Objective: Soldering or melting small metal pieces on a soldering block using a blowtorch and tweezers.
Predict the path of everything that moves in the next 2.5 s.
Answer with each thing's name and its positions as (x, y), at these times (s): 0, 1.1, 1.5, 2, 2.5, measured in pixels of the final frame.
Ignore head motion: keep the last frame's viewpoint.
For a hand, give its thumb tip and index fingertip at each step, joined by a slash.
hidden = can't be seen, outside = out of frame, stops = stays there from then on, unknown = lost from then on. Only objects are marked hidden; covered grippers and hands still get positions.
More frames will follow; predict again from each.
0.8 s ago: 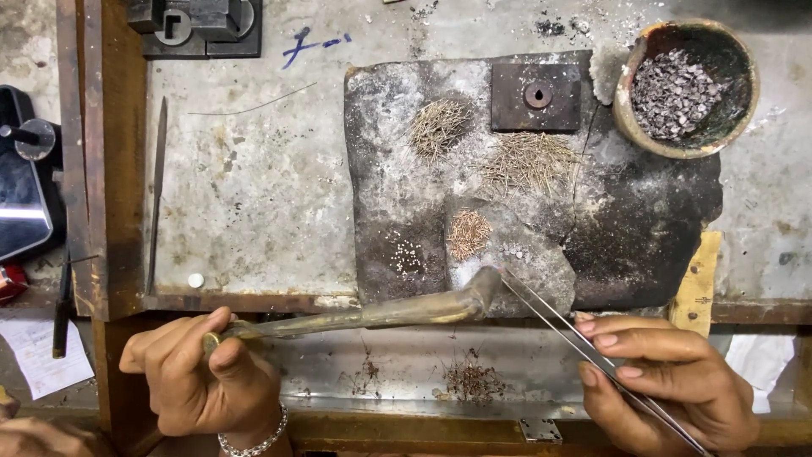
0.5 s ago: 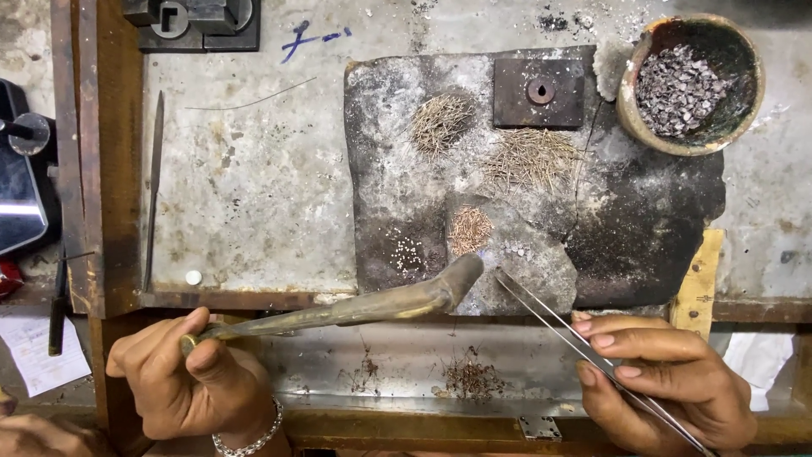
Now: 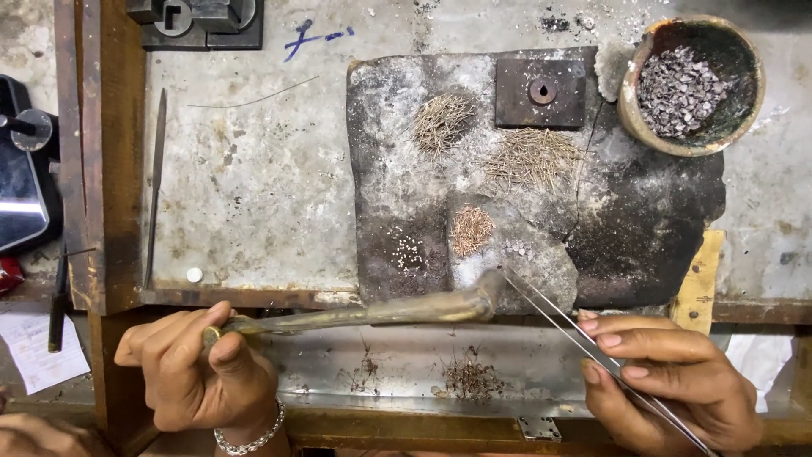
brass blowtorch: (357, 315) (359, 324) (346, 299) (348, 297) (322, 290)
metal tweezers: (608, 363) (633, 363) (532, 389) (568, 384) (614, 377)
left hand: (225, 337)/(228, 309) (231, 337)/(231, 308) (211, 329)/(211, 307) (212, 337)/(211, 311) (175, 350)/(177, 319)
right hand: (588, 373)/(625, 364) (607, 367)/(644, 361) outside/(525, 443) (551, 429)/(535, 438) (591, 392)/(639, 393)

